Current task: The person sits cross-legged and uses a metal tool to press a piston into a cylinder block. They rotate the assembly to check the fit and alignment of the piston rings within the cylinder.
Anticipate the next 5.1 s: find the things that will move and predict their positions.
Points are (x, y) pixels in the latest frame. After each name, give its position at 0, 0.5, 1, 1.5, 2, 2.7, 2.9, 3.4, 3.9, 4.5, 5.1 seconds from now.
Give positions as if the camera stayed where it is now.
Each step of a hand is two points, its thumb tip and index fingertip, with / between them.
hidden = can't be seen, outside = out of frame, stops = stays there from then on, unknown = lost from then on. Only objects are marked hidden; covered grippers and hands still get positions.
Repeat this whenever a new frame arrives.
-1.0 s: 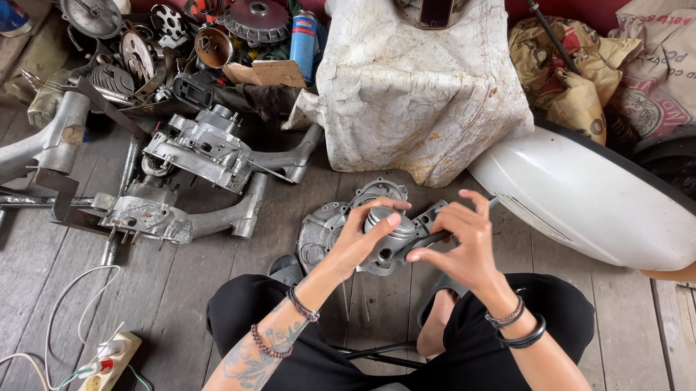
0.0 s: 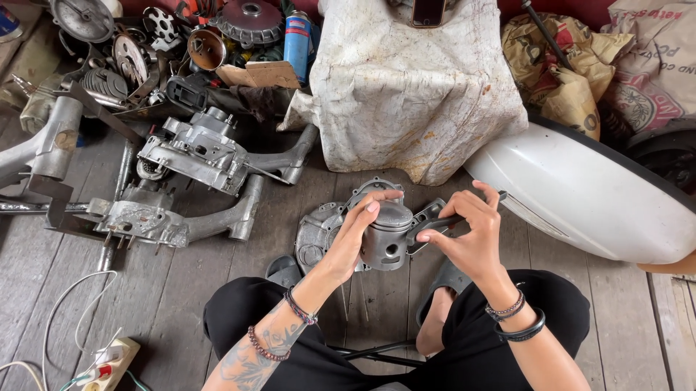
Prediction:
silver metal piston: (387, 236) (391, 232) (392, 232) (390, 229) (389, 229) (387, 229) (388, 229) (377, 230) (378, 221) stops
dark metal hand file: (446, 222) (450, 222) (447, 233) (440, 236) (449, 225) (439, 232) (449, 221) (447, 223) (437, 225) (412, 236) (407, 252)
left hand: (378, 203)/(400, 194) (377, 209)/(397, 189) (387, 222)/(398, 192) (395, 238)/(392, 190) (395, 242)/(394, 193) (401, 246)/(402, 195) (387, 228)/(401, 194) (348, 186)/(402, 186) (378, 210)/(387, 183) (369, 198)/(385, 187) (361, 196)/(379, 188)
right hand: (411, 237)/(442, 225) (416, 239)/(446, 222) (405, 257)/(439, 235) (401, 263)/(435, 237) (416, 246)/(446, 226) (406, 257)/(436, 234) (415, 241)/(443, 225) (432, 222)/(429, 227) (430, 219)/(424, 226) (408, 242)/(415, 243) (395, 254)/(404, 258)

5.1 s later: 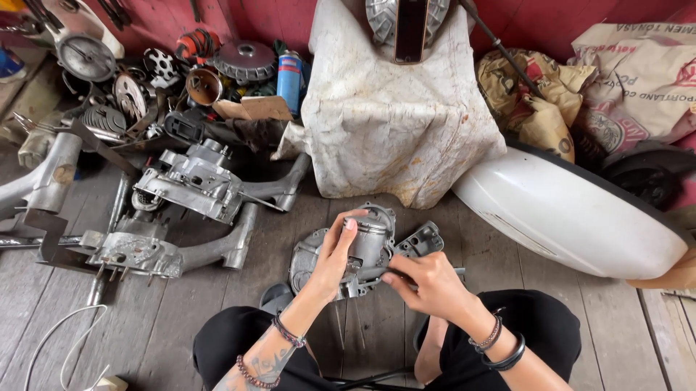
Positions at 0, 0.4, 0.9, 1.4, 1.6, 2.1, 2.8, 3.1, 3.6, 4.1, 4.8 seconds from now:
dark metal hand file: (398, 273) (398, 274) (396, 272) (404, 255) (402, 260) (395, 269) (411, 252) (401, 262) (407, 259) (397, 266) (400, 264)
left hand: (352, 219)/(369, 211) (352, 220)/(368, 216) (356, 221)/(372, 212) (361, 224)/(376, 214) (358, 223)/(373, 214) (351, 215)/(370, 209) (368, 226)/(381, 215) (356, 218)/(374, 209) (368, 224)/(377, 212) (363, 219)/(374, 210) (367, 230)/(371, 217)
right hand: (386, 275)/(396, 279) (384, 277)/(394, 278) (385, 276)/(394, 277) (399, 259)/(406, 262) (396, 265)/(402, 265) (389, 272)/(397, 273) (406, 255)/(413, 261) (395, 265)/(403, 267) (401, 259)/(407, 263) (390, 269)/(398, 271) (395, 265)/(405, 268)

